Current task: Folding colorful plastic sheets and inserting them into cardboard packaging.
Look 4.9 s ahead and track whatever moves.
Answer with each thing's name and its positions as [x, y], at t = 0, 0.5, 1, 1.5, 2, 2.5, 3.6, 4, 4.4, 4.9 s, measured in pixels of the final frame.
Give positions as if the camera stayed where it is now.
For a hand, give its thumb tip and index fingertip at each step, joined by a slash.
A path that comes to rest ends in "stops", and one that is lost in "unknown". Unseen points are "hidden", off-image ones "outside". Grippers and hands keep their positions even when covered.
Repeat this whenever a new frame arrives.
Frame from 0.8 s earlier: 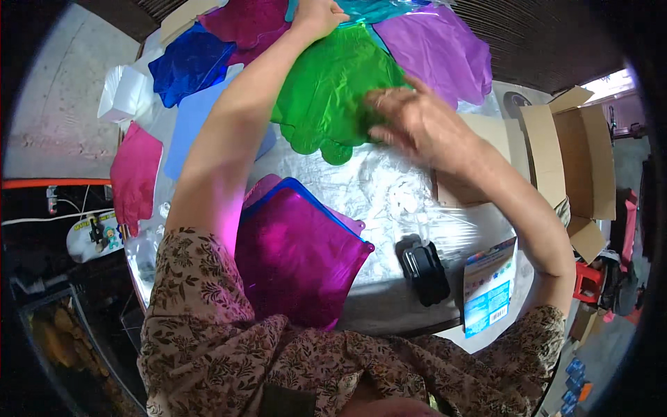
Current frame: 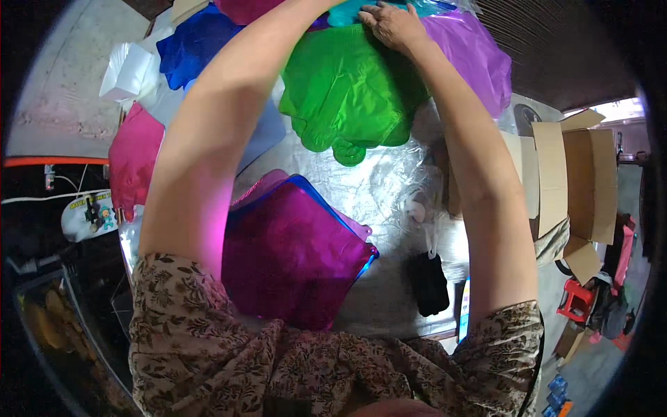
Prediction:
teal foil sheet: [360, 9] [332, 96] [293, 249] [292, 251] [284, 251] [271, 252] [288, 236] [283, 234] [275, 239] [276, 241]
stack of magenta and multicolored foil sheets: [295, 250] [295, 250] [295, 250] [295, 250] [284, 239] [280, 245] [293, 230] [288, 227] [281, 233] [281, 235]
left hand: outside [129, 122]/[128, 111] [217, 284]/[207, 256] [226, 258]/[211, 230] [223, 267]/[208, 237] [216, 259]/[199, 226] [258, 300]/[253, 286] [250, 292]/[245, 278] [220, 257]/[211, 229] [221, 256]/[214, 231]
right hand: [359, 16]/[366, 7] outside/[343, 12] [361, 216]/[363, 199] [348, 240]/[353, 231] [375, 245]/[363, 197] [356, 251]/[350, 205] [355, 169]/[350, 156] [370, 185]/[357, 161] [374, 221]/[353, 187] [373, 222]/[359, 193]

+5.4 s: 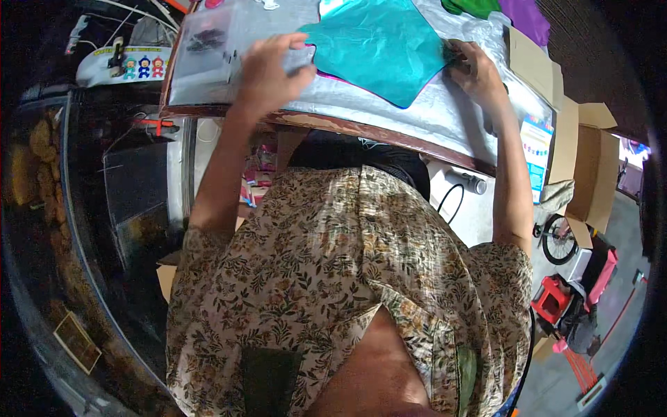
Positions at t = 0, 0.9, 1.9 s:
left hand: [309, 73]/[308, 41] [308, 55]/[302, 35] [317, 52]/[309, 32]

